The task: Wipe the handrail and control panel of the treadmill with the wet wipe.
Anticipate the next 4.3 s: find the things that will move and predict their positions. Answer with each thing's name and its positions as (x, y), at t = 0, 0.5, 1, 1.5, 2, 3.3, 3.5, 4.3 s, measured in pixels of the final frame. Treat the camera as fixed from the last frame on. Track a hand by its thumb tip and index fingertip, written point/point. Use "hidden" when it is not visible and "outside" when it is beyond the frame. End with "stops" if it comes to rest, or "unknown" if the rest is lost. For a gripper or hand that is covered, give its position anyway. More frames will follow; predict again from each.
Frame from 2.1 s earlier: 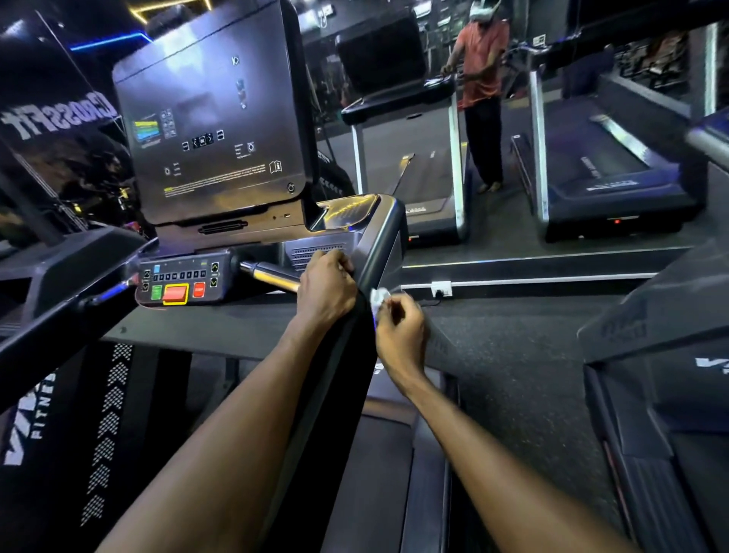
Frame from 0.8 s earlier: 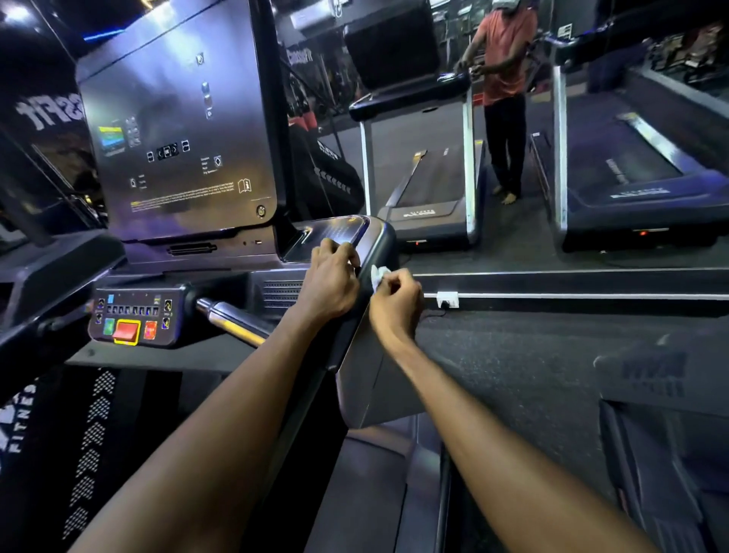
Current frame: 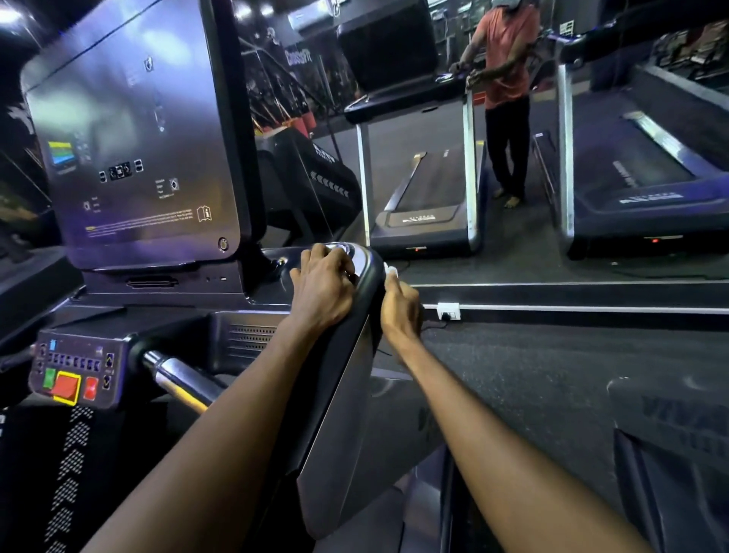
white wet wipe: (391, 271) (374, 248) (356, 248) (336, 319) (300, 425) hidden hidden hidden
left hand: (336, 276)/(350, 271) (335, 275)/(351, 274) (335, 276)/(347, 282) (311, 333)/(315, 326) (289, 415)/(296, 403) unknown
right hand: (391, 274)/(384, 300) (386, 236)/(360, 257) (362, 243)/(357, 244) (314, 335)/(315, 323) (291, 473)/(296, 411) unknown

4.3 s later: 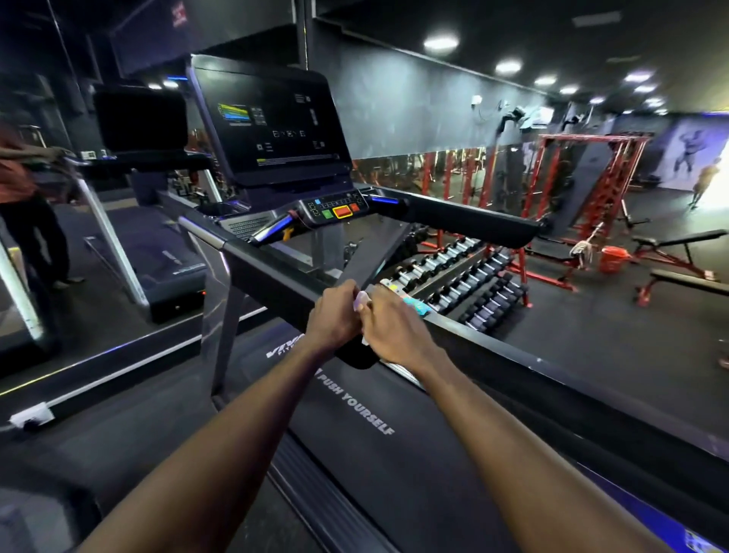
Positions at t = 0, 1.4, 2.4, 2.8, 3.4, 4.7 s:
white wet wipe: (362, 301) (384, 324) (375, 327) (340, 297) (307, 278) (280, 266)
left hand: (365, 300)/(353, 304) (378, 308)/(377, 319) (371, 314)/(373, 315) (333, 285)/(339, 292) (300, 271)/(308, 275) (274, 260)/(283, 260)
right hand: (363, 303)/(368, 307) (388, 290)/(389, 306) (380, 286)/(387, 305) (359, 285)/(372, 294) (326, 277)/(334, 279) (290, 256)/(297, 259)

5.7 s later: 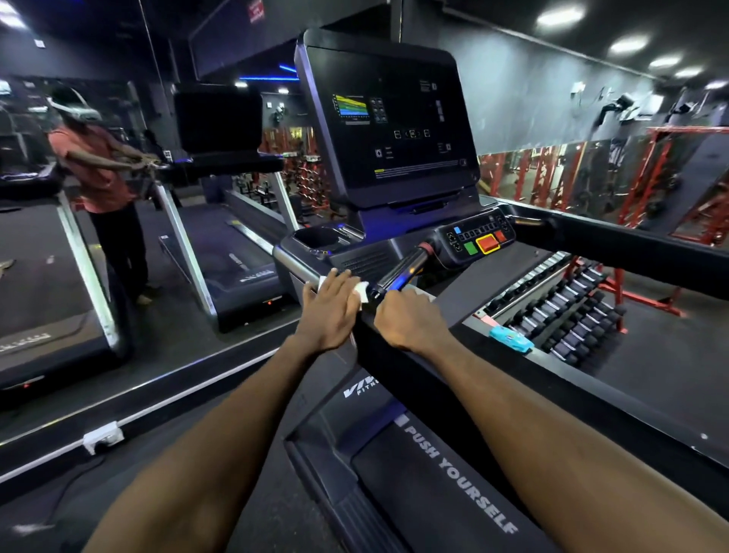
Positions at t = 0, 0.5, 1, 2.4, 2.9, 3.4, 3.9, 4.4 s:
white wet wipe: (357, 291) (347, 285) (347, 285) (300, 257) (295, 253) (298, 241) (297, 237) (279, 247)
left hand: (354, 292)/(357, 279) (343, 287)/(353, 279) (342, 290)/(353, 278) (296, 260)/(307, 251) (291, 257)/(302, 249) (293, 239)/(294, 249) (294, 238)/(295, 242) (280, 246)/(284, 248)
right hand: (387, 305)/(391, 306) (368, 289)/(374, 291) (367, 285)/(371, 289) (334, 263)/(344, 264) (312, 249)/(323, 249) (303, 241)/(316, 245) stops

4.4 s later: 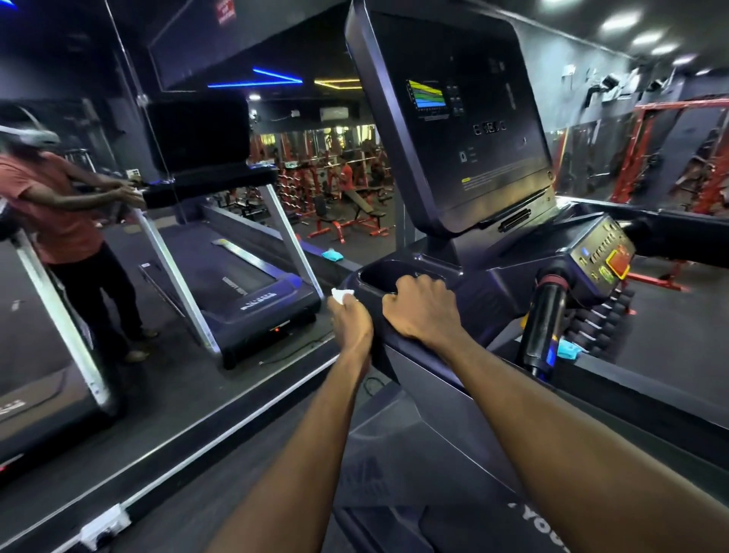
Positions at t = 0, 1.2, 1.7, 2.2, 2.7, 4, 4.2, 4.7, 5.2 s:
white wet wipe: (342, 296) (392, 338) (400, 358) (438, 365) (495, 404) (526, 435) (525, 452) (625, 460) (602, 491)
left hand: (346, 296)/(346, 296) (411, 347)/(379, 330) (418, 352)/(391, 345) (454, 380)/(420, 353) (518, 422)/(471, 390) (550, 456)/(503, 418) (549, 469)/(497, 437) (654, 480)/(591, 431) (641, 503)/(568, 477)
right hand: (396, 294)/(404, 295) (396, 302)/(401, 311) (423, 310)/(424, 326) (458, 325)/(444, 336) (481, 335)/(462, 344) (502, 351)/(483, 361) (525, 360)/(503, 368) (652, 406)/(617, 411) outside/(714, 482)

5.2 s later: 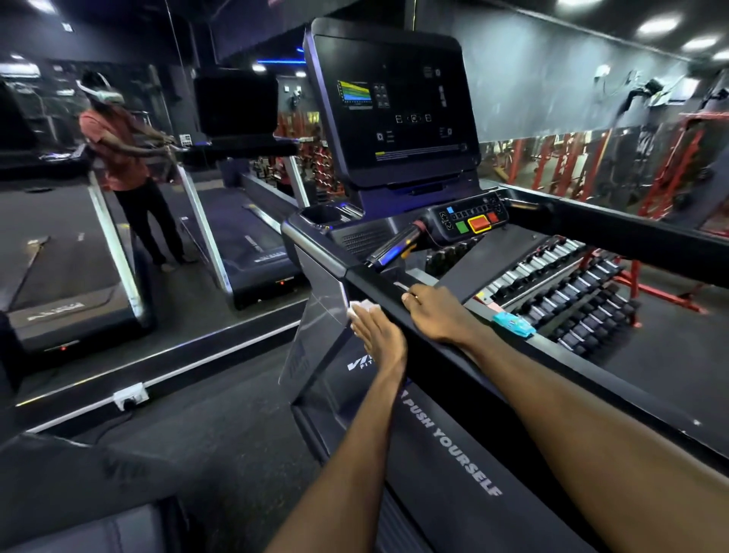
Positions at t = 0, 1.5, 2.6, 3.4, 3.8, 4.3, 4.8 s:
white wet wipe: (362, 308) (406, 329) (456, 380) (542, 434) (575, 467) (609, 518) outside
left hand: (372, 309)/(353, 305) (416, 337)/(390, 321) (492, 376)/(429, 358) (612, 452)/(502, 404) (629, 478)/(540, 432) (689, 547)/(567, 478) outside
right hand: (410, 292)/(413, 306) (424, 305)/(422, 318) (462, 331)/(463, 345) (522, 376)/(511, 385) (541, 391)/(528, 398) (564, 408)/(544, 406) (646, 456)/(620, 459)

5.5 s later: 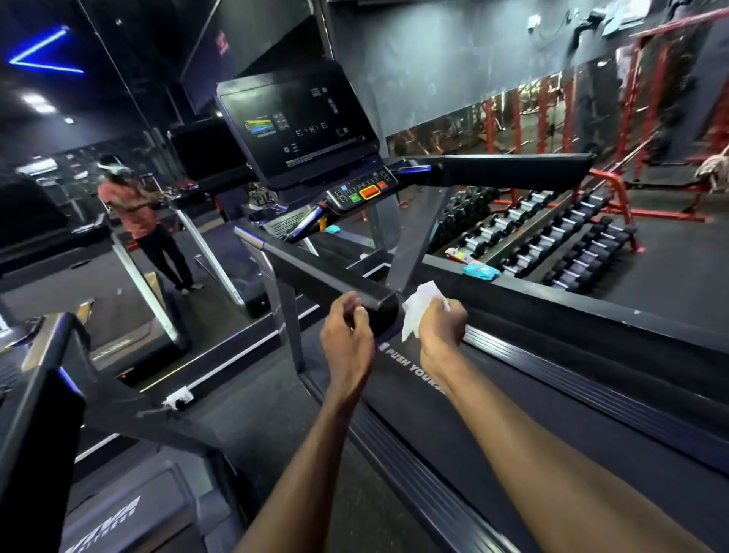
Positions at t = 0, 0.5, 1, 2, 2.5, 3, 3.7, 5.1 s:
white wet wipe: (420, 308) (396, 308) (398, 308) (360, 340) (360, 334) (345, 325) (316, 305) (275, 282)
left hand: (359, 309)/(359, 296) (346, 291)/(353, 287) (349, 281)/(354, 281) (333, 325)/(376, 334) (332, 321)/(362, 300) (321, 312)/(363, 302) (293, 289)/(334, 285) (272, 270)/(276, 265)
right hand: (433, 302)/(423, 302) (380, 285)/(401, 301) (392, 279)/(404, 293) (408, 316)/(364, 317) (386, 261)/(379, 274) (329, 277)/(353, 270) (302, 273)/(325, 259) (285, 266)/(303, 249)

